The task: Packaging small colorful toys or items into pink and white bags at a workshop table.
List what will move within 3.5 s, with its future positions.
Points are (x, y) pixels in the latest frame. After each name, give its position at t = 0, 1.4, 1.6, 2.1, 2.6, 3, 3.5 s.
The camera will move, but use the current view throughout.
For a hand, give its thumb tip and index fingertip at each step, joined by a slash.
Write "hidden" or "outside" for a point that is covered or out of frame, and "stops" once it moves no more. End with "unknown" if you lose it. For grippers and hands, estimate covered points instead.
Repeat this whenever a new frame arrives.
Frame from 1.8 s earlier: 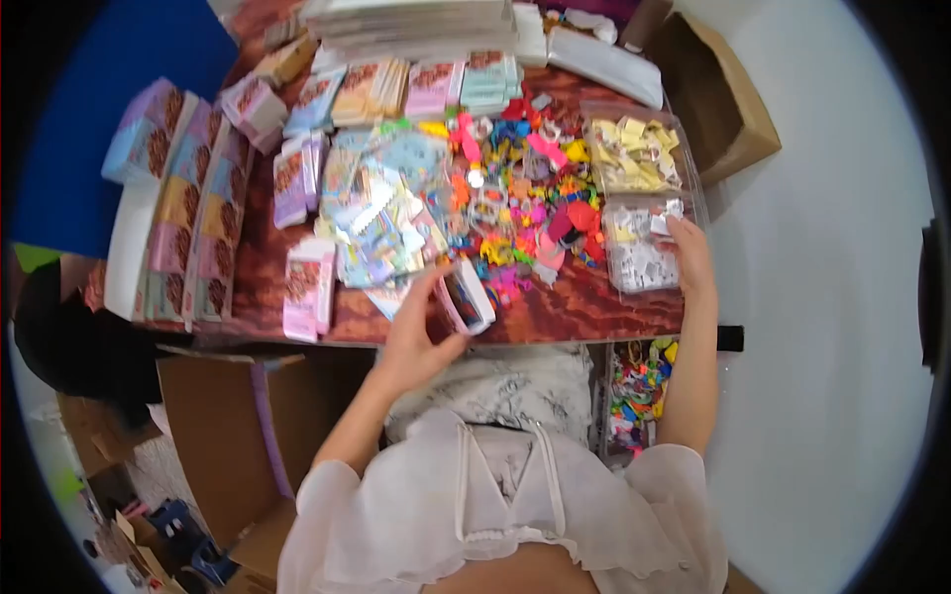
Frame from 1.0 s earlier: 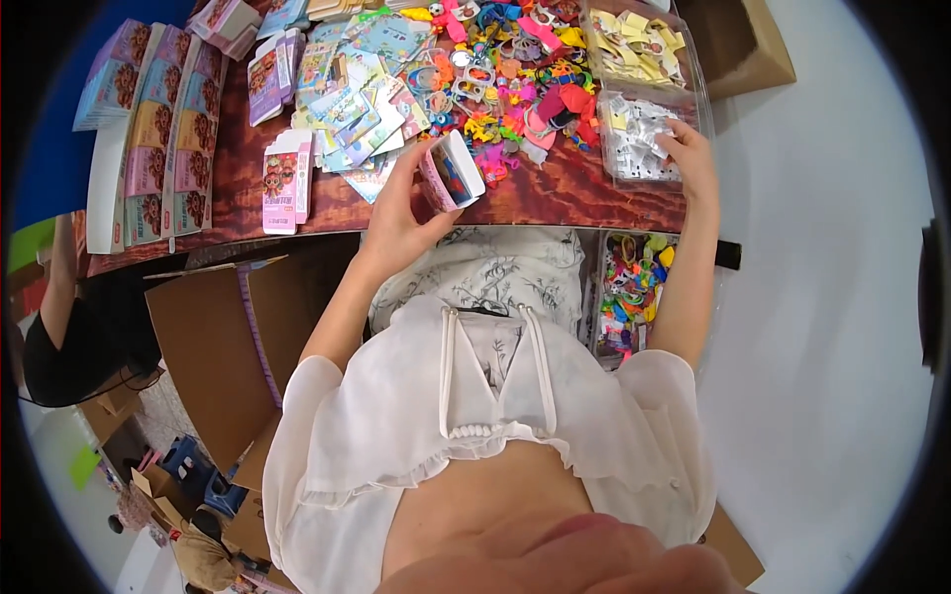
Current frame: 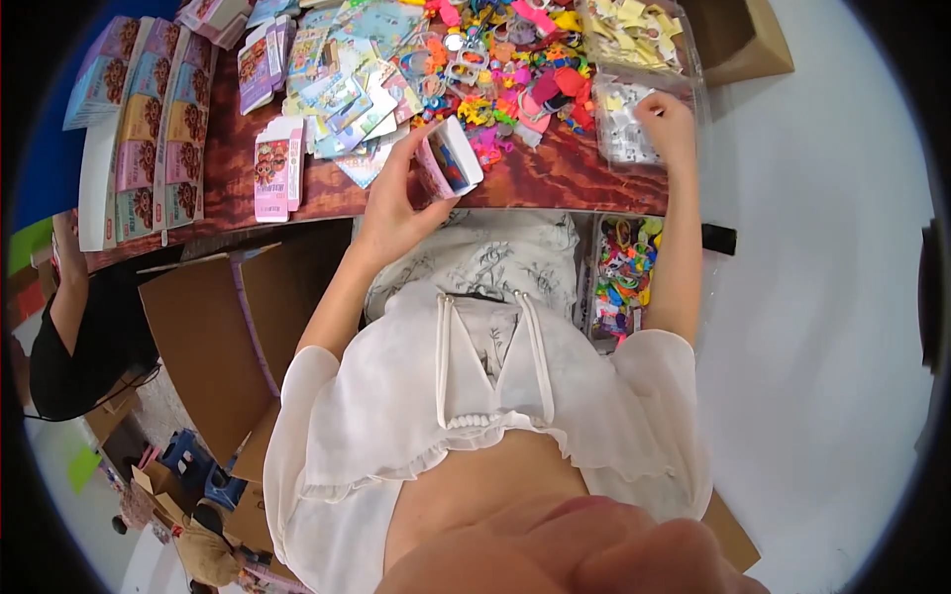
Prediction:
pink carton with blue card inside: (447, 160) (480, 131) (484, 127) (463, 120) (498, 143) (495, 172) (492, 201)
left hand: (455, 198)/(432, 126) (464, 162)/(454, 100) (463, 164)/(454, 99) (459, 150)/(414, 91) (478, 182)/(430, 106) (465, 187)/(457, 134) (469, 215)/(454, 140)
right hand: (636, 109)/(643, 106) (486, 122)/(488, 103) (493, 136)/(492, 108) (482, 140)/(483, 121) (519, 128)/(515, 94) (515, 153)/(512, 129) (489, 163)/(489, 152)

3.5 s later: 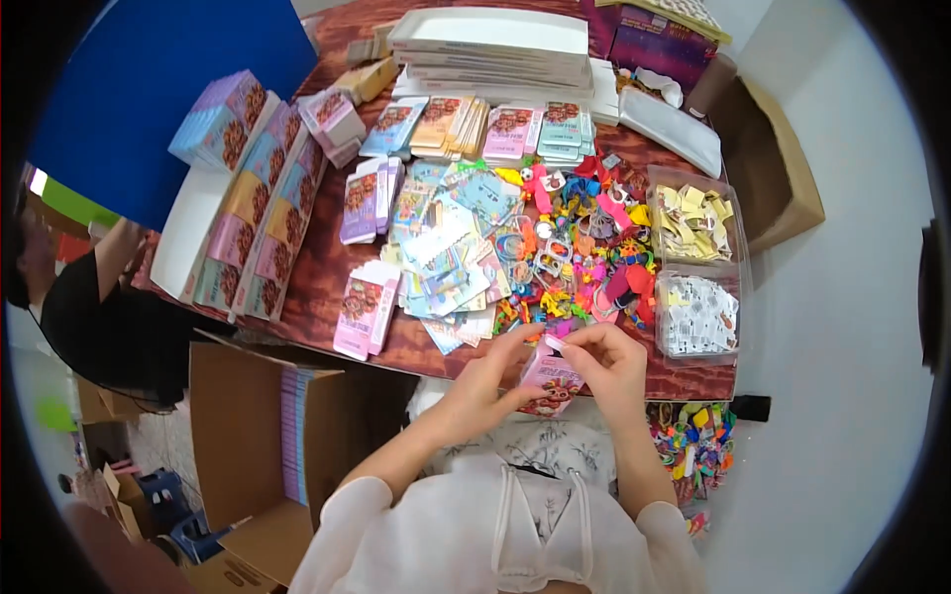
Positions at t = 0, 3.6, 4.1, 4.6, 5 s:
pink carton with blue card inside: (551, 377) (314, 288) stops

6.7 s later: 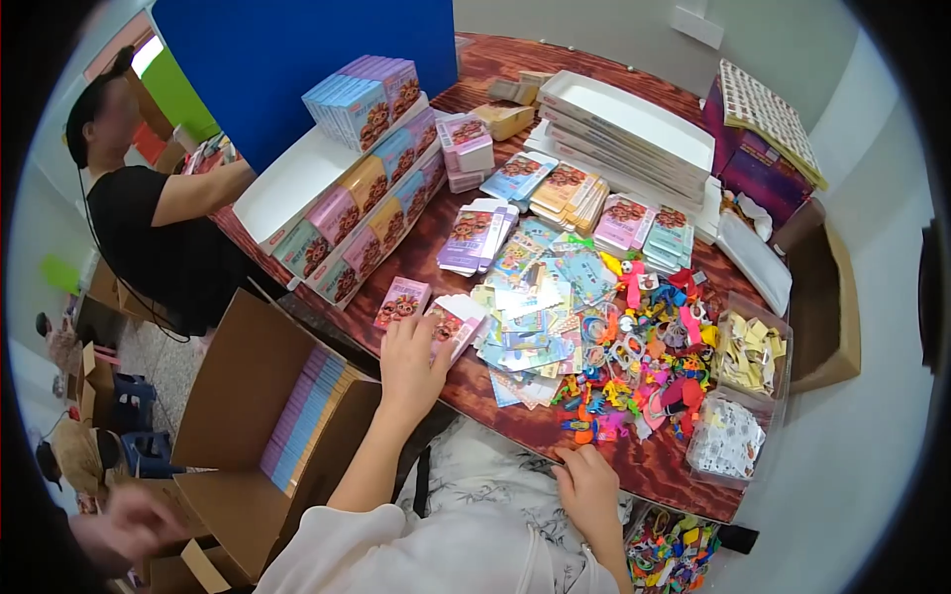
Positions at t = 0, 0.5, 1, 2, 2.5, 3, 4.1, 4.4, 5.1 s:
pink printed carton: (453, 322) (453, 322) (449, 320) (611, 422) (591, 437) (589, 445) (605, 440) (597, 434) (574, 437)
left hand: (452, 347)/(435, 319) (414, 315)/(393, 288) (448, 357)/(415, 310) (551, 452)/(553, 391) (561, 483)/(576, 447) (555, 449)/(572, 442) (544, 448)/(570, 417) (546, 445)/(561, 398) (534, 444)/(555, 392)
right hand: (555, 471)/(562, 454) (555, 468)/(561, 454) (555, 465)/(561, 453) (603, 430)/(605, 415) (574, 455)/(586, 440) (584, 452)/(585, 430) (596, 441)/(603, 426) (595, 434)/(597, 420) (578, 447)/(576, 428)

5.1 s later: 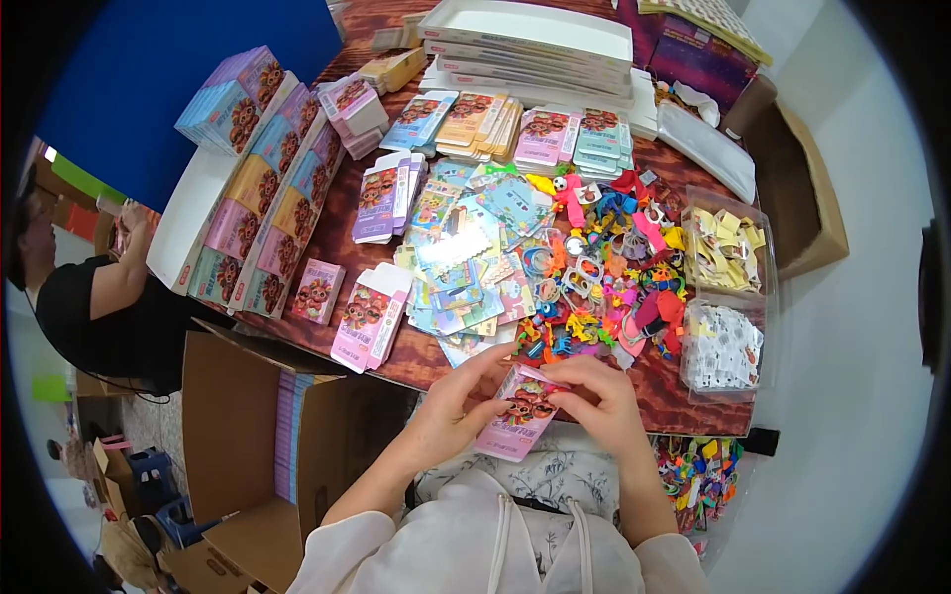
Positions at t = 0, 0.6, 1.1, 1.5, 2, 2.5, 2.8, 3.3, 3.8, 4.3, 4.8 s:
pink printed carton: (520, 413) (519, 395) (431, 339) (441, 346) (501, 348) (515, 352) (509, 356) (502, 355) (504, 369) (479, 370) (525, 375)
colorful cartoon picture card: (431, 209) (431, 209) (431, 209) (451, 214) (559, 333) (536, 342) hidden hidden hidden hidden hidden
left hand: (505, 406)/(512, 345) (486, 391)/(499, 347) (467, 373)/(423, 306) (468, 386)/(432, 319) (509, 376)/(489, 315) (507, 381)/(500, 315) (496, 384)/(498, 321) (498, 382)/(491, 322) (494, 397)/(497, 333) (504, 419)/(491, 340) (508, 406)/(507, 339)
right hand: (555, 398)/(547, 378) (557, 366)/(548, 346) (458, 219)/(471, 201) (458, 207)/(462, 169) (596, 323)/(602, 324) (537, 362)/(549, 345) (526, 379)/(529, 350) (618, 348)/(619, 332) (601, 290)/(606, 271) (597, 279)/(603, 271) (540, 413)/(537, 381)

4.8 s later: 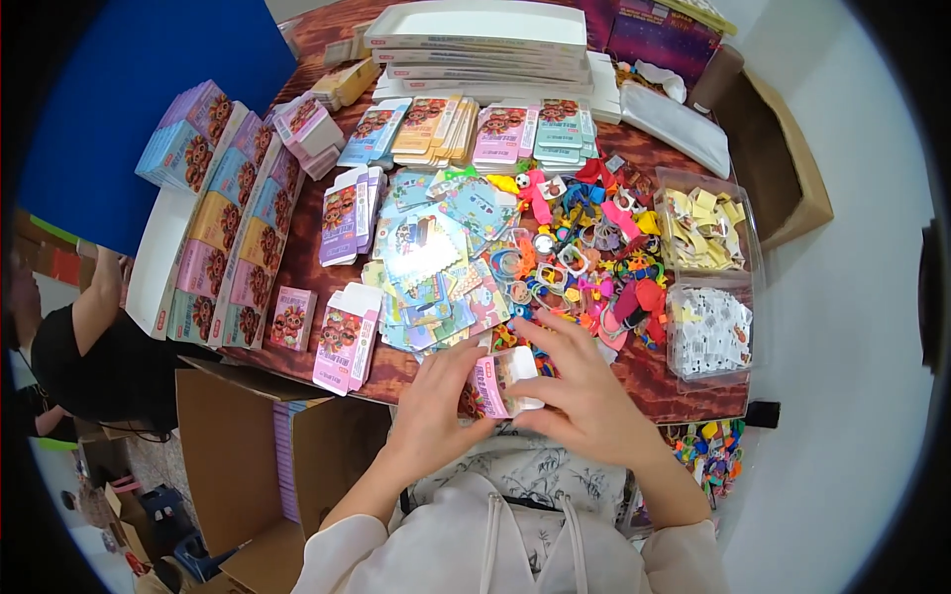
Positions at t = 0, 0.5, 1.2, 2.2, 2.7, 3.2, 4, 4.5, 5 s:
pink printed carton: (502, 385) (477, 393) (472, 378) (498, 356) (489, 357) (474, 366) (475, 367) (494, 356) (485, 362)
white toy ring: hidden hidden hidden (599, 245) (573, 278) hidden hidden hidden hidden
left hand: (490, 415)/(480, 349) (469, 422)/(455, 358) (473, 412)/(457, 343) (509, 399)/(486, 326) (491, 390)/(471, 326) (494, 390)/(468, 330) (502, 389)/(471, 330) (506, 390)/(476, 326) (491, 396)/(470, 328)
right hand: (520, 423)/(513, 391) (564, 299)/(568, 298) (507, 282)/(508, 277) (591, 251)/(594, 254) (576, 280)/(582, 280) (491, 363)/(487, 338) (494, 343)/(474, 323) (525, 345)/(518, 329) (720, 323)/(722, 322)

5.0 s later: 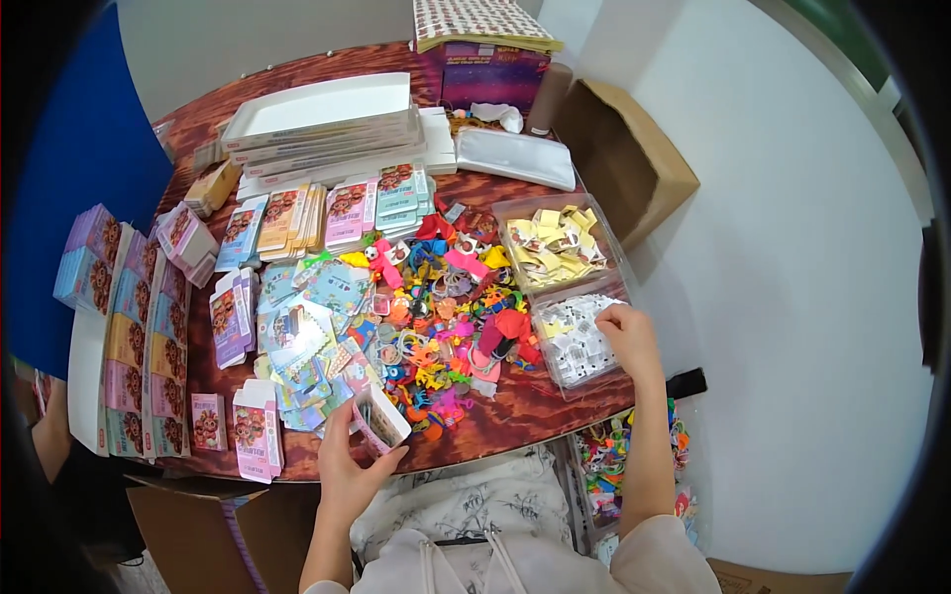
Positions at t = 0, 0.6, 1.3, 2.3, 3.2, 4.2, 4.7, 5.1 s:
pink printed carton: (379, 422) (384, 422) (374, 424) (386, 428) (398, 427) (392, 434) (390, 427) (386, 426)
left hand: (396, 450)/(356, 395) (406, 456)/(360, 397) (396, 454)/(356, 402) (407, 460)/(368, 404) (417, 444)/(380, 400) (414, 443)/(360, 404) (413, 444)/(361, 401) (403, 440)/(352, 400)
right hand: (600, 320)/(602, 318) (544, 337)/(538, 321) (586, 313)/(588, 316) (581, 317)/(585, 309) (410, 421)/(397, 406) (414, 437)/(397, 417) (427, 444)/(392, 428) (430, 438)/(412, 429)

